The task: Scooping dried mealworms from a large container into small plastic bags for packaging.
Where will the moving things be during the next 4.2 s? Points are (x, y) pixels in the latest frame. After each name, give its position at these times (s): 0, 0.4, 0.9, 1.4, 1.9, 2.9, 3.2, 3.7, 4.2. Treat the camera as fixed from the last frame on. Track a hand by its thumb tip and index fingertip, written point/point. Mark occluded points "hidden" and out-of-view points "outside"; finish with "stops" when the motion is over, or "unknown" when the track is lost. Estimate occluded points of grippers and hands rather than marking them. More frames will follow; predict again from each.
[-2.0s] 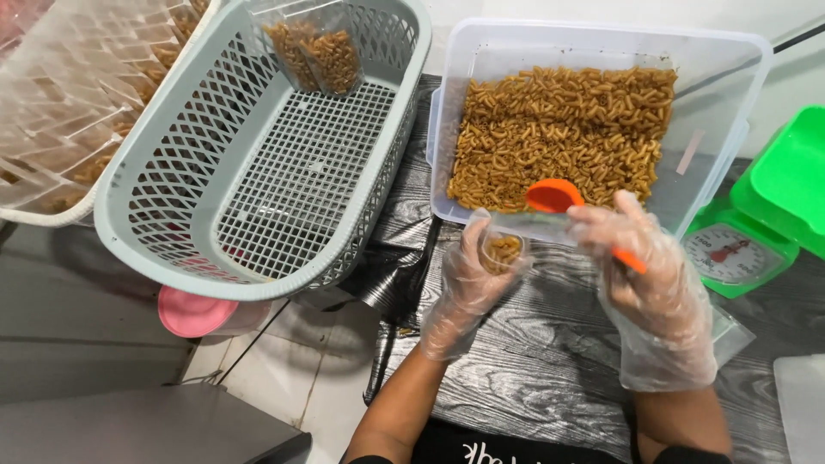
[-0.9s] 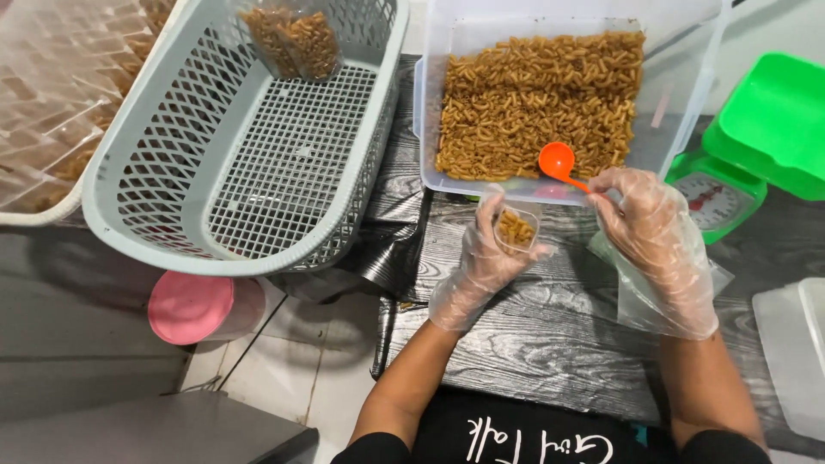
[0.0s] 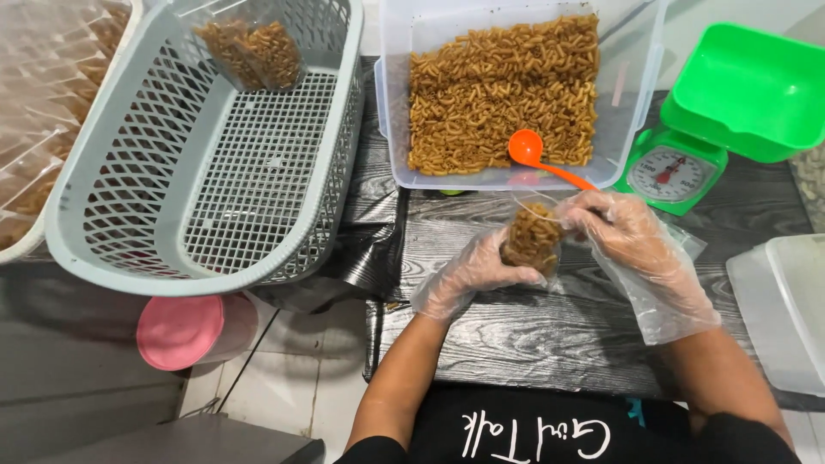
small clear bag of mealworms: (532, 237) (541, 235) (561, 234) (532, 199) (534, 178) (534, 159) (560, 160) (666, 118) (757, 82)
left hand: (545, 284)/(542, 230) (539, 281)/(545, 234) (534, 273)/(545, 241) (525, 164)/(551, 143) (523, 141)/(544, 137) (561, 171)/(534, 117) (574, 201)/(565, 107) (572, 227)/(572, 168) (550, 253)/(554, 230)
right hand: (560, 216)/(561, 221) (585, 212)/(574, 221) (606, 205)/(601, 217) (517, 150)/(527, 132) (506, 141)/(513, 122) (563, 118)/(567, 92) (603, 170)/(620, 151) unknown

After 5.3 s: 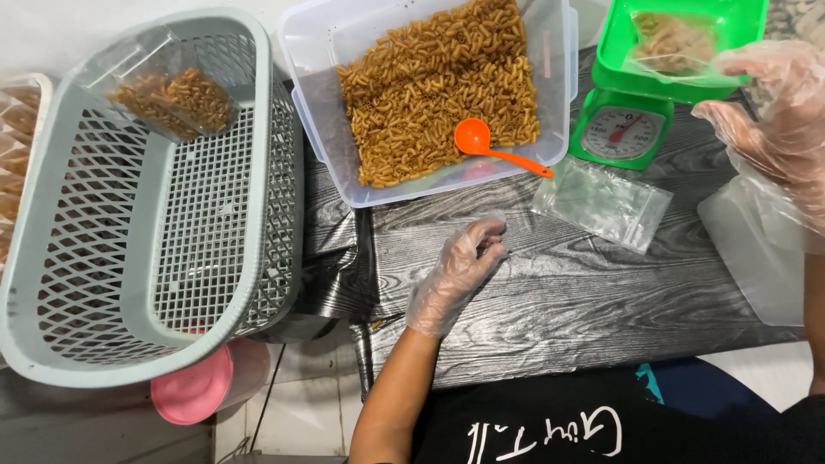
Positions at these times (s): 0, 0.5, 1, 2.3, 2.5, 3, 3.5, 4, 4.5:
small clear bag of mealworms: (673, 45) (687, 21) hidden (481, 270) (482, 268) (486, 267) (492, 275) stops
left hand: (503, 246)/(501, 223) (504, 244)/(503, 220) (506, 253)/(493, 212) (478, 228)/(481, 225) (472, 231)/(475, 231) (474, 227)/(476, 234) (500, 231)/(498, 233) (496, 236)/(494, 233) (505, 232)/(501, 226)
right hand: (699, 96)/(734, 63) (756, 34)/(730, 35) unknown

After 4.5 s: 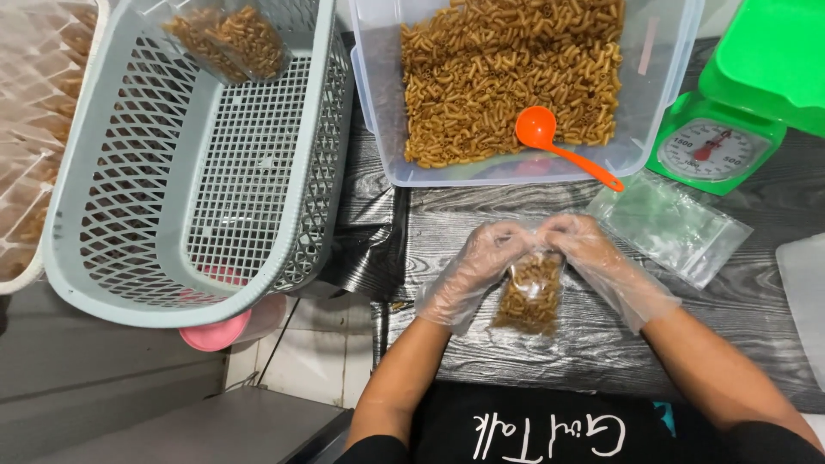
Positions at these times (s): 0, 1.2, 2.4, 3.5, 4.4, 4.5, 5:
small clear bag of mealworms: (530, 285) (528, 286) (521, 260) (537, 294) (530, 293) (526, 292) (518, 287)
left hand: (551, 248)/(547, 238) (540, 277)/(537, 272) (498, 233)/(495, 220) (532, 252)/(532, 247) (533, 243)/(530, 242) (529, 240)/(526, 241) (523, 234)/(528, 233)
right hand: (540, 238)/(538, 228) (559, 243)/(554, 229) (561, 275)/(556, 264) (541, 243)/(533, 245) stops

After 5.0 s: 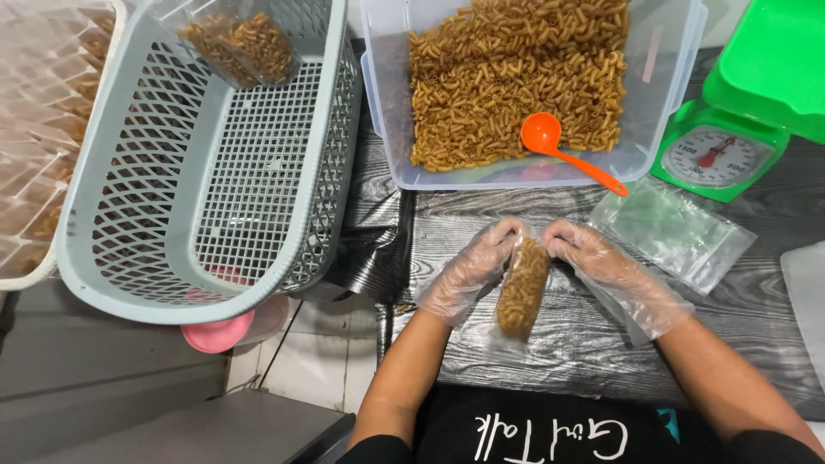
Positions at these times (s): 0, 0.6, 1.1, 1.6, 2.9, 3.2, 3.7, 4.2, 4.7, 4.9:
small clear bag of mealworms: (522, 291) (527, 277) (532, 234) (533, 233) (415, 66) outside (249, 27) (259, 22) (259, 32) (258, 30)
left hand: (528, 238)/(532, 237) (544, 259)/(530, 210) (498, 217)/(534, 224) (499, 238)/(516, 207) (482, 53)/outside (186, 21)/outside (267, 76)/(241, 77) (292, 91)/(300, 53) (286, 95)/(302, 64) (281, 97)/(289, 75)
right hand: (546, 244)/(540, 246) (559, 228)/(553, 215) (551, 247)/(538, 222) (537, 262)/(536, 223) (399, 97)/(391, 39) outside outside outside (250, 37)/(249, 5) (400, 74)/(387, 20)

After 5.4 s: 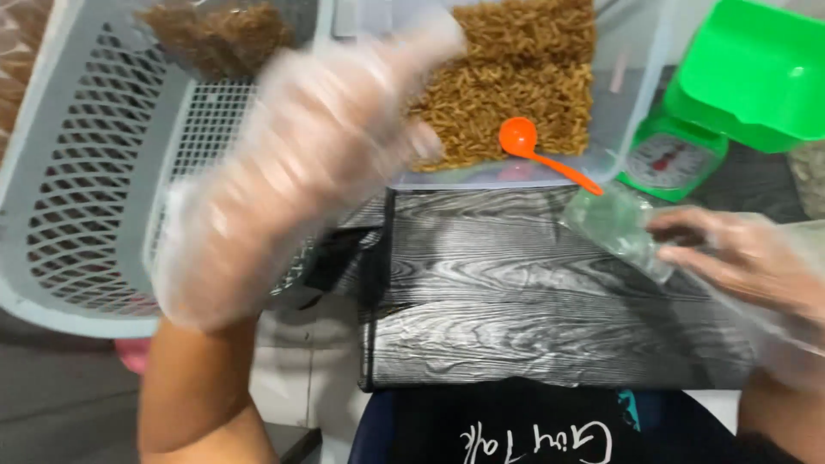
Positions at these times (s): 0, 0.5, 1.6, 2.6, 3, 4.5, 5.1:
orange plastic scoop: (534, 153) (534, 153) (534, 153) (534, 153) (532, 140) (530, 115) (536, 122)
small clear plastic bag: hidden (619, 223) (541, 264) (485, 213) (468, 164) (472, 151) (484, 148)
left hand: (428, 134)/(453, 38) (546, 284)/(556, 242) (561, 312)/(528, 217) (516, 237)/(492, 177) (503, 188)/(469, 121) (512, 172)/(449, 102) (518, 174)/(453, 96)
right hand: (662, 258)/(653, 223) (635, 275)/(659, 197) (536, 303)/(531, 221) (558, 204)/(554, 180) (548, 152)/(546, 136) (551, 116)/(565, 113) (575, 153)/(575, 142)

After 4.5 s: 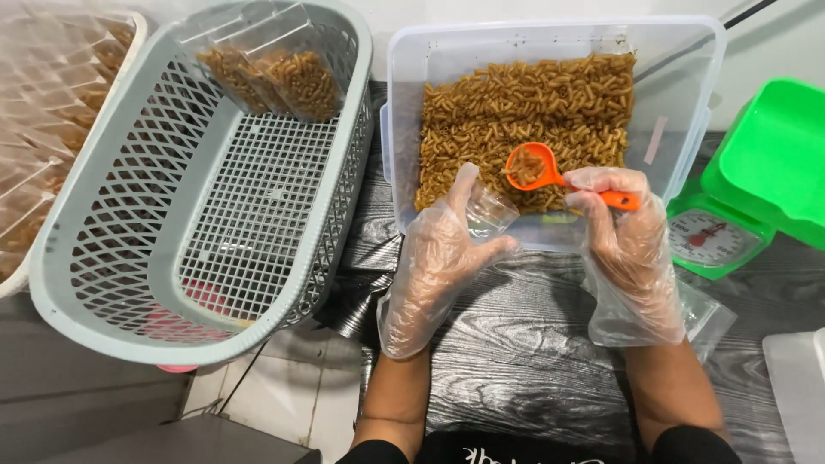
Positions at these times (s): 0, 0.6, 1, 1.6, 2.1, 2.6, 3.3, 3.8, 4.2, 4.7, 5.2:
orange plastic scoop: (556, 178) (561, 192) (540, 188) (558, 196) (545, 177) (547, 177) (574, 180) (537, 183) (544, 172) (523, 182) (572, 179)
left hand: (525, 242)/(470, 163) (531, 247)/(474, 159) (525, 235)/(468, 155) (514, 241)/(463, 162) (517, 240)/(466, 162) (519, 238)/(468, 158) (512, 234)/(457, 154) stops
right hand: (573, 189)/(589, 186) (591, 234)/(593, 223) (577, 270)/(566, 257) (566, 194)/(561, 187) (553, 179)/(551, 171) (572, 219)/(579, 206) (585, 209)/(582, 191) (543, 184)/(548, 180) (561, 175)/(566, 170) (561, 259)/(544, 239) (577, 206)/(578, 189)

